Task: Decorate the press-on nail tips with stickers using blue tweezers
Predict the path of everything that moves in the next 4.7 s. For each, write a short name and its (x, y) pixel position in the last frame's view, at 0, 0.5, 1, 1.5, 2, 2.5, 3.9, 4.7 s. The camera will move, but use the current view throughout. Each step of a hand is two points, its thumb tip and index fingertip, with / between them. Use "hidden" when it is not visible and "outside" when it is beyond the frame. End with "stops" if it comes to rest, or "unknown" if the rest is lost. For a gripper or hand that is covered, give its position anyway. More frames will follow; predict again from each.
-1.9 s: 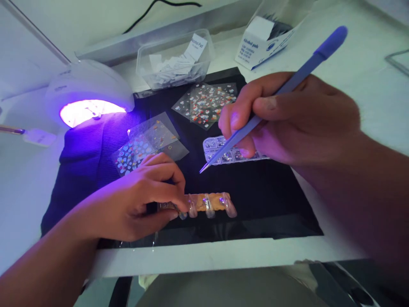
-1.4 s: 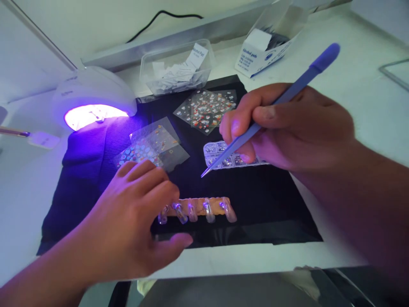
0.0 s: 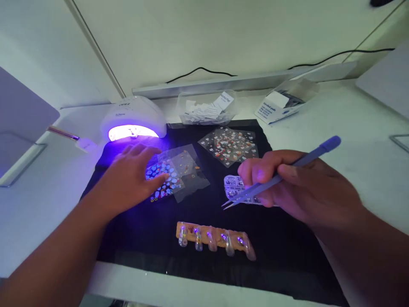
blue tweezers: (281, 175) (268, 184) (271, 178) (293, 201) hidden (336, 201) hidden hidden
clear sheet with sparse orange stickers: (185, 172) (185, 172) (187, 173) (191, 175) (203, 158) (200, 170) (195, 187) (190, 207)
left hand: (164, 169)/(161, 152) (176, 166)/(174, 147) (179, 161)/(178, 149) (191, 163)/(185, 171) (205, 185)/(188, 191) (198, 202)/(196, 178) (196, 204)/(198, 179) (197, 222)/(199, 203)
right hand: (280, 164)/(263, 180) (251, 179)/(239, 190) (260, 164)/(242, 179) (288, 196)/(257, 202) unknown

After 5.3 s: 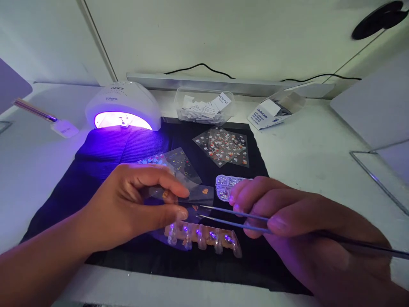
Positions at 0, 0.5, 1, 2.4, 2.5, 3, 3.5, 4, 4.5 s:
blue tweezers: (304, 234) (319, 227) (328, 226) (308, 202) (317, 199) (306, 220) hidden hidden hidden
clear sheet with sparse orange stickers: (182, 205) (183, 188) (179, 184) (197, 169) (204, 159) (205, 161) (204, 175) (197, 182) (195, 184)
left hand: (189, 213)/(192, 199) (184, 206)/(193, 175) (178, 192)/(187, 160) (180, 188)/(174, 128) (179, 192)/(164, 127) (201, 209)/(211, 197) (202, 209)/(213, 194) (198, 206)/(210, 204) (196, 211)/(207, 213)

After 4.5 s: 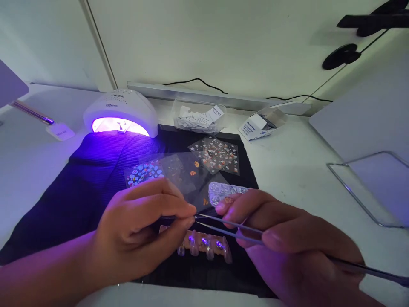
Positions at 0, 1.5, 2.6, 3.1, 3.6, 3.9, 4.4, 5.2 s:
blue tweezers: (294, 249) (271, 266) (268, 270) (271, 251) (270, 250) (270, 250) (269, 250) (275, 243)
clear sheet with sparse orange stickers: (189, 188) (188, 196) (189, 197) (187, 195) (188, 194) stops
left hand: (189, 215)/(199, 215) (194, 227)/(193, 227) (191, 229)/(193, 230) (193, 228)/(197, 229) (193, 229)/(198, 237) (193, 229)/(201, 238) (193, 230)/(200, 238) (192, 227)/(197, 228)
right hand: (306, 240)/(270, 247) (273, 261)/(265, 282) (283, 288)/(257, 278) (322, 287)/(270, 265) (330, 277)/(272, 260) (327, 276)/(272, 265) (312, 271)/(261, 265) (294, 250)/(268, 256)

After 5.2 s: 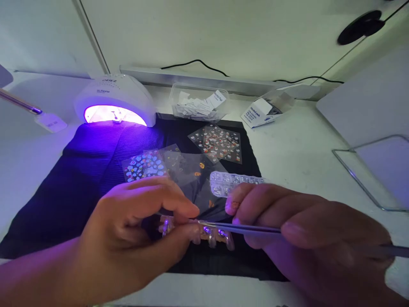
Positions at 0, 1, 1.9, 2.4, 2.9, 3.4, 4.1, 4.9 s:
blue tweezers: (294, 236) hidden (301, 228) (300, 214) (268, 192) (233, 183) (216, 176) (216, 177)
clear sheet with sparse orange stickers: (193, 182) (194, 180) (195, 180) (192, 180) (175, 170) (175, 167) stops
tiny nail sticker: hidden hidden (199, 220) (199, 222) (197, 217) (188, 223) (182, 217) (182, 218)
left hand: (195, 218)/(201, 219) (189, 220)/(200, 218) (189, 216)/(197, 218) (188, 216)/(195, 218) (168, 174)/(167, 156) (176, 247)/(178, 224) (177, 233)/(171, 232) (178, 229)/(173, 233)

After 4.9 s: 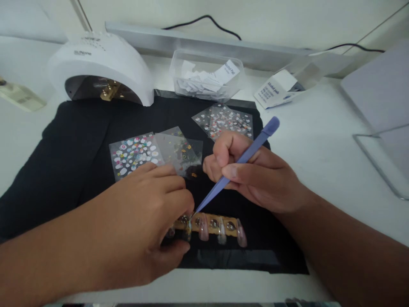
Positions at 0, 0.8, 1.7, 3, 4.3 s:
tiny nail sticker: (191, 217) (193, 219) (201, 218) (205, 230) (212, 223)
left hand: (185, 225)/(179, 230) (182, 228)/(176, 232) (181, 212)/(191, 228) (184, 219)/(184, 237) (185, 223)/(191, 223)

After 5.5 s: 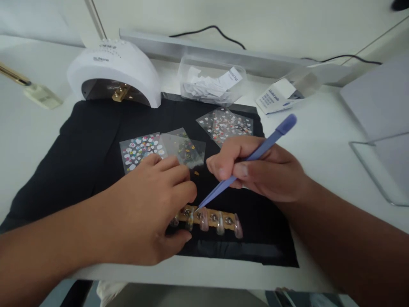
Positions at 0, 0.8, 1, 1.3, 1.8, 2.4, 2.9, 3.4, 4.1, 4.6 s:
blue tweezers: (246, 164) (234, 156) (233, 156) (233, 156) (233, 156) (235, 154) (236, 155) (244, 150) (255, 150) (256, 151)
left hand: (184, 223)/(183, 209) (190, 219)/(183, 218) (190, 218)/(183, 217) (190, 220)/(183, 218) (189, 219)/(183, 218) (188, 223)/(191, 226) (197, 218)/(196, 221) (194, 224)/(193, 220) (194, 227)/(197, 220) (196, 226)/(198, 219)
right hand: (235, 164)/(227, 179) (214, 166)/(215, 175) (214, 166)/(215, 173) (212, 166)/(214, 173) (212, 165)/(211, 172) (214, 166)/(214, 174) (215, 165)/(217, 174) (222, 156)/(225, 165) (231, 157)/(233, 166) (233, 157)/(235, 167)

